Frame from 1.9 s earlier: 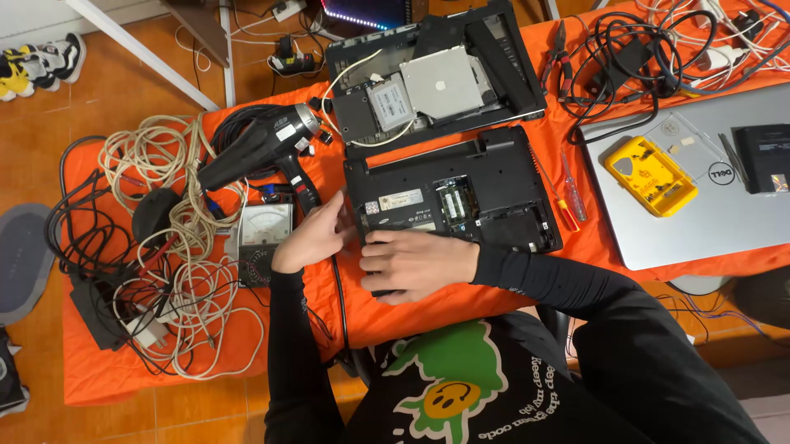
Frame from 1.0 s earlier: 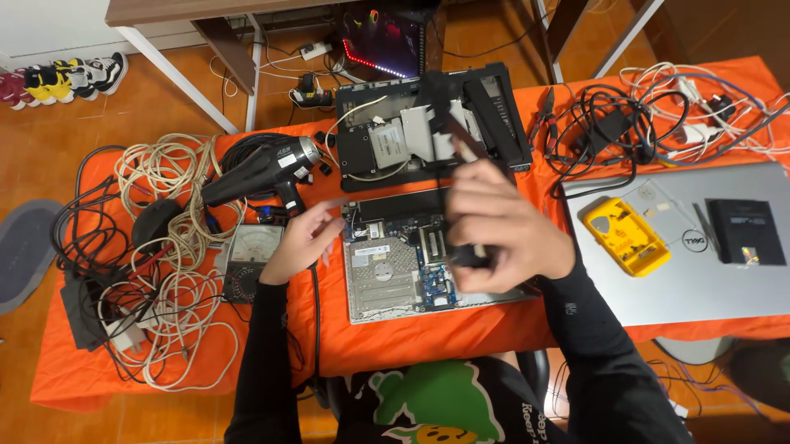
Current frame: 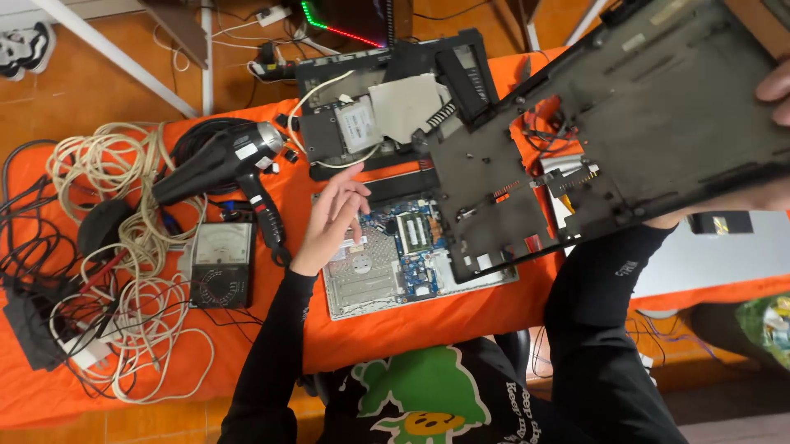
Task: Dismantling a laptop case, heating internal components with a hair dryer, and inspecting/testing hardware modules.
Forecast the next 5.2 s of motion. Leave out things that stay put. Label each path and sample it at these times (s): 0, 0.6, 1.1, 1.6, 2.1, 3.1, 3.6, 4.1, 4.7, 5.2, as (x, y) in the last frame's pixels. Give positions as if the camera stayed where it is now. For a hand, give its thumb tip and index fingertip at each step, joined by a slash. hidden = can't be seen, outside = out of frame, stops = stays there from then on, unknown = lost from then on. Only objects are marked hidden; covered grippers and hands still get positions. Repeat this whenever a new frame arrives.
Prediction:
black laptop bottom cover: (605, 136) (458, 93) (414, 120) (433, 158) (379, 174) (391, 133) (372, 149) (348, 143) (355, 162) (338, 132)
left hand: (357, 197)/(361, 166) (334, 196)/(342, 166) (308, 186)/(333, 163) (292, 180)/(308, 160) (282, 186)/(309, 175) (270, 180)/(268, 149) (265, 180)/(263, 152) (261, 179)/(259, 150) (270, 182)/(265, 158) (272, 170)/(274, 142)
right hand: (753, 120)/(732, 67) (638, 103)/(621, 84) (550, 124)/(557, 105) (552, 132)/(545, 102) (499, 150)/(501, 126) (395, 263)/(398, 256) (395, 255)/(398, 249) (398, 251)/(401, 242) (397, 254)/(398, 246) (427, 246)/(430, 238)

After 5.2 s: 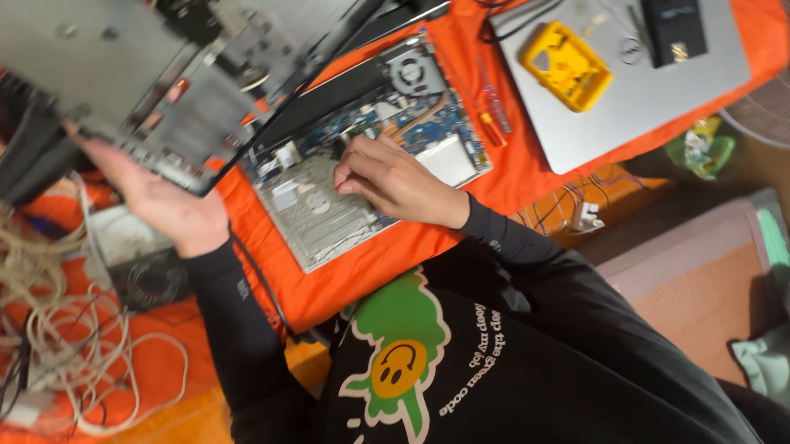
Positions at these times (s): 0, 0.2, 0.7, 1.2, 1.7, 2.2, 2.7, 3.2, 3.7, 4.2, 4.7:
black laptop bottom cover: (173, 68) (192, 35) (218, 12) (219, 22) (204, 28) (201, 15) (187, 6) (196, 8) (187, 9) (219, 12) (261, 44)
left hand: (88, 151)/(76, 104) (95, 148)/(82, 100) (94, 123)/(88, 77) (100, 131)/(101, 84) (93, 142)/(90, 91) (91, 137)/(89, 84) (132, 140)/(60, 123) (91, 140)/(86, 90) (77, 144)/(83, 99) (102, 137)/(115, 87) (135, 140)/(132, 100)
right hand: (343, 197)/(343, 186) (427, 159)/(427, 154) (634, 91)/(630, 97) (595, 107)/(601, 106) (583, 113)/(591, 109) (583, 112)/(590, 110) (585, 110)/(593, 109) (587, 110)/(592, 108) (642, 101)/(622, 105) (488, 29)/outside (415, 39)/(402, 28)

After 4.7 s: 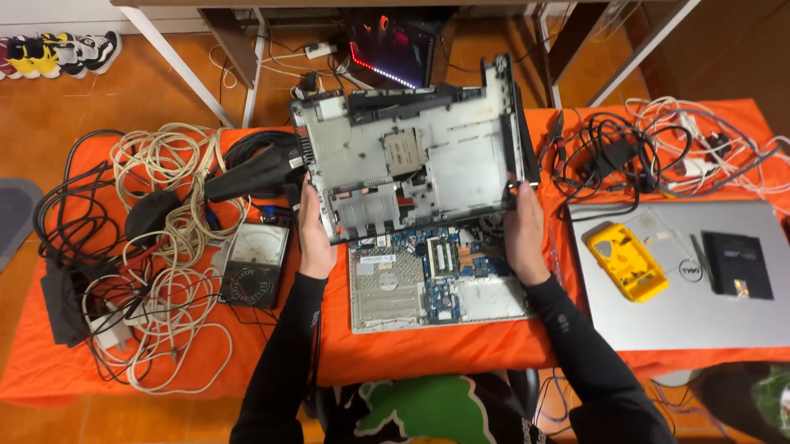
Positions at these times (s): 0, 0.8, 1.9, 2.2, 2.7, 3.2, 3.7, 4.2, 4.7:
black laptop bottom cover: (410, 160) (427, 156) (402, 142) (396, 137) (429, 138) (416, 135) (433, 142) (393, 217) (445, 176)
left hand: (307, 188)/(315, 165) (319, 187)/(323, 166) (282, 198)/(263, 171) (263, 204)/(269, 178) (311, 190)/(325, 171) (303, 188)/(318, 163) (314, 202)/(311, 159) (333, 220)/(358, 194) (325, 226)/(334, 191)
right hand: (517, 191)/(510, 180) (534, 188)/(517, 202) (494, 193)/(503, 164) (489, 206)/(488, 174) (503, 198)/(514, 172) (497, 203)/(499, 178) (503, 209)/(491, 202) (489, 237)/(483, 228) (513, 220)/(516, 213)

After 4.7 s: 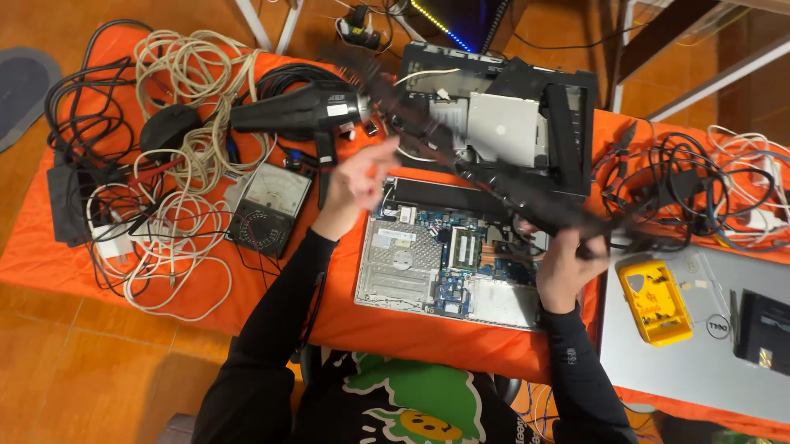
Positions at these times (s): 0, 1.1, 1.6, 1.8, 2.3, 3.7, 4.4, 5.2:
black laptop bottom cover: (494, 166) (287, 81) (287, 71) (268, 70) (441, 84) (483, 114) (447, 107) (448, 117)
black hair dryer: (302, 113) (302, 113) (424, 97) (500, 118) (641, 200) (581, 229) (697, 182) (728, 184)
left hand: (356, 190)/(370, 156) (290, 141)/(281, 86) (266, 133)/(273, 101) (274, 142)/(264, 115) (349, 126)/(376, 106) (390, 181)/(393, 160) (360, 171)/(371, 175) (346, 171)/(355, 163)
right hand: (554, 229)/(560, 222) (377, 148)/(399, 122) (410, 136)/(414, 131) (479, 159)/(491, 149) (569, 225)/(589, 220) (513, 257)/(505, 255) (596, 218)/(597, 211) (619, 223)/(607, 230)

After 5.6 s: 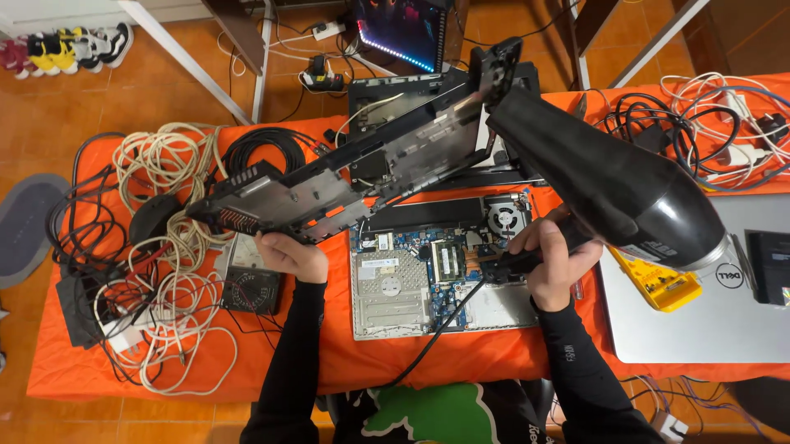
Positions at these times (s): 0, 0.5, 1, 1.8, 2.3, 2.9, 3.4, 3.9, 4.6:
black laptop bottom cover: (364, 163) (377, 125) (375, 126) (342, 128) (339, 127) (344, 134) (379, 148) (385, 150) (399, 156)
black hair dryer: (607, 183) (555, 184) (470, 221) (506, 207) (540, 195) (562, 193) (570, 190) (579, 188) (570, 207)
left hand: (288, 222)/(299, 208) (290, 202)/(302, 196) (281, 201)/(291, 179) (262, 211)/(271, 187) (269, 211)/(265, 193) (269, 203)/(284, 189) (288, 203)/(298, 190) (292, 203)/(299, 190) (304, 212)/(311, 201)
right hand: (549, 224)/(547, 220) (518, 231)/(513, 238) (462, 274)/(460, 287) (482, 261)/(484, 270) (511, 240)/(513, 229) (523, 233)/(522, 228) (525, 233)/(522, 231) (528, 229)/(524, 227) (519, 243)/(514, 238)

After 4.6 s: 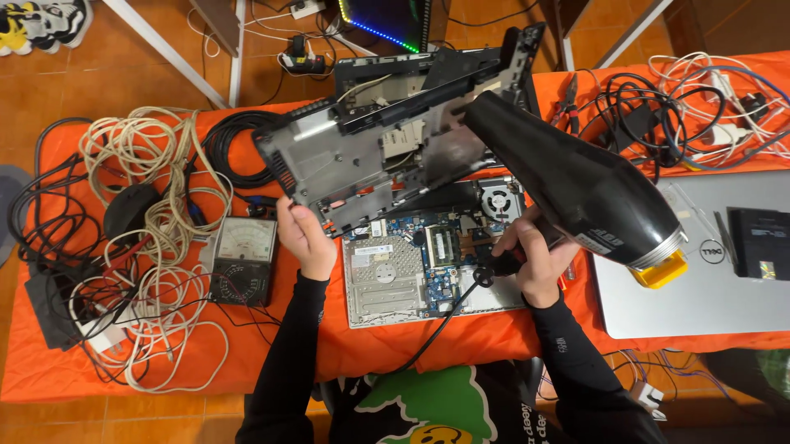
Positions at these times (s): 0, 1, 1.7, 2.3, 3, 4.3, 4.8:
black laptop bottom cover: (395, 142) (393, 150) (398, 144) (393, 139) (375, 137) (350, 123) (346, 122)
black hair dryer: (576, 185) (635, 187) (559, 205) (598, 190) (572, 188) (532, 188) (517, 196)
left hand: (300, 207)/(305, 195) (290, 217)/(295, 199) (306, 219)/(316, 202) (300, 215)/(308, 199) (288, 217)/(299, 200) (265, 211)/(279, 195) (270, 211)/(280, 195)
right hand: (526, 224)/(520, 220) (564, 224)/(568, 209) (514, 242)/(508, 241) (535, 223)/(529, 230) (522, 227)/(519, 213) (500, 235)/(498, 231) (495, 243)/(493, 234)

